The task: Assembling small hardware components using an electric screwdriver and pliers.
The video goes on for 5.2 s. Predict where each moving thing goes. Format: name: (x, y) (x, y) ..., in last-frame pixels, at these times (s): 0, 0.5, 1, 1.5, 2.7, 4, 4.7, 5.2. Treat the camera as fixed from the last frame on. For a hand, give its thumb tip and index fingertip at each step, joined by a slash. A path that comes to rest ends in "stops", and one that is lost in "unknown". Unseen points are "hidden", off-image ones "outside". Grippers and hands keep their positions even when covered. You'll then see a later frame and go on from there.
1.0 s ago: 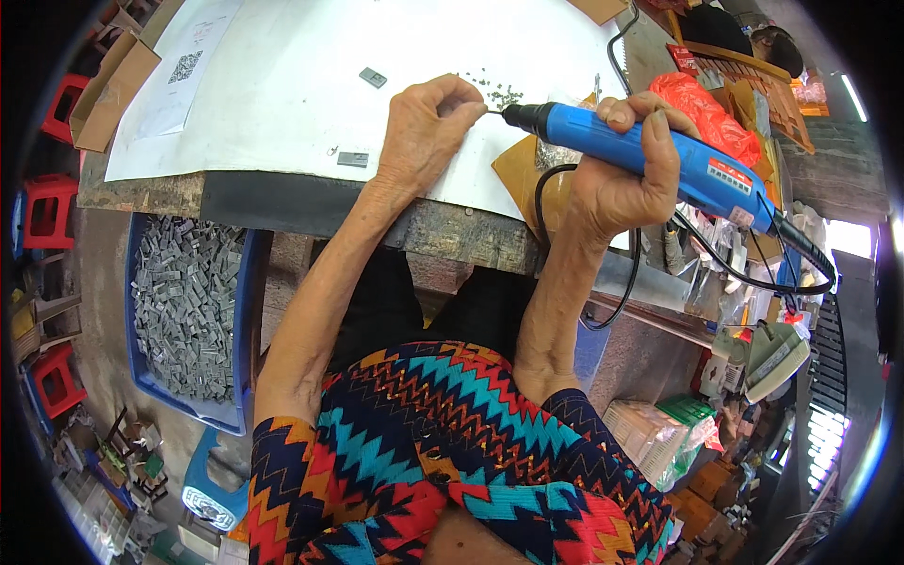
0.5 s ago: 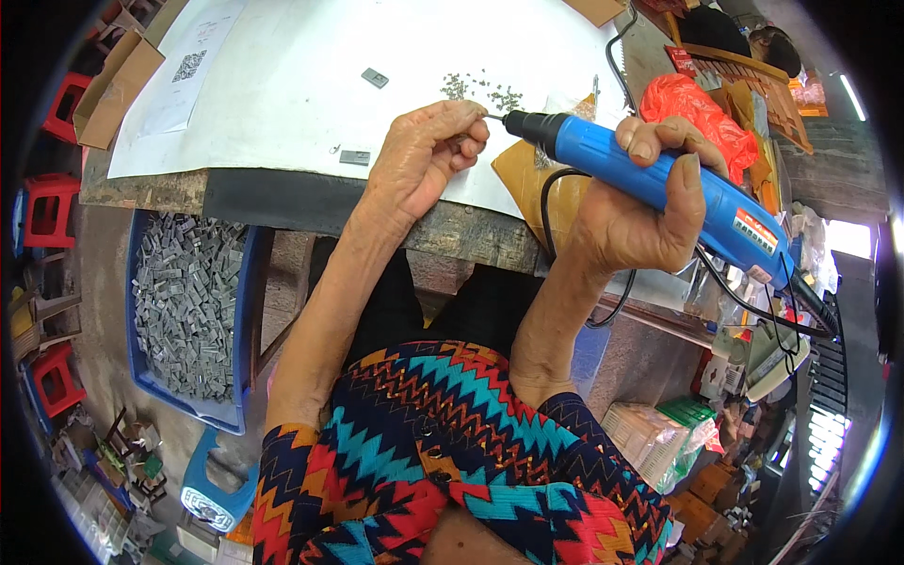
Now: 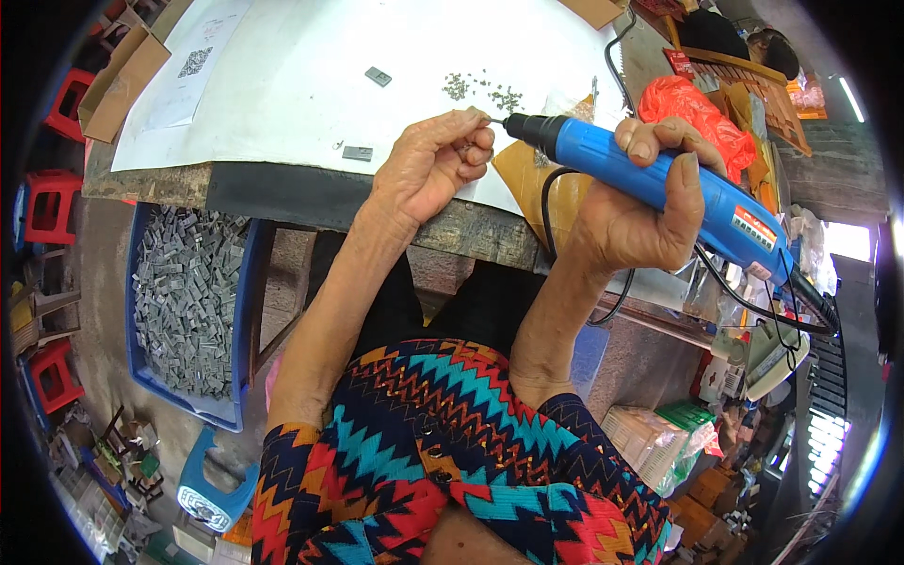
blue electric screwdriver: (661, 181) (662, 192) (664, 196) (650, 191) (517, 45) (464, 19) (462, 25) (521, 65)
small grey rectangular metal part: (377, 76) (377, 76) (377, 76) (379, 77) (408, 128) stops
left hand: (468, 112)/(481, 123) (474, 115)/(481, 128) (454, 118)/(471, 134) (370, 82)/(380, 66) (403, 129)/(399, 120) stops
right hand: (685, 175)/(702, 143) (681, 178)/(702, 147) (687, 187)/(716, 156) (662, 175)/(690, 145) (468, 19)/outside (445, 29)/(448, 10) (374, 38)/(400, 9) (418, 82)/(435, 39)

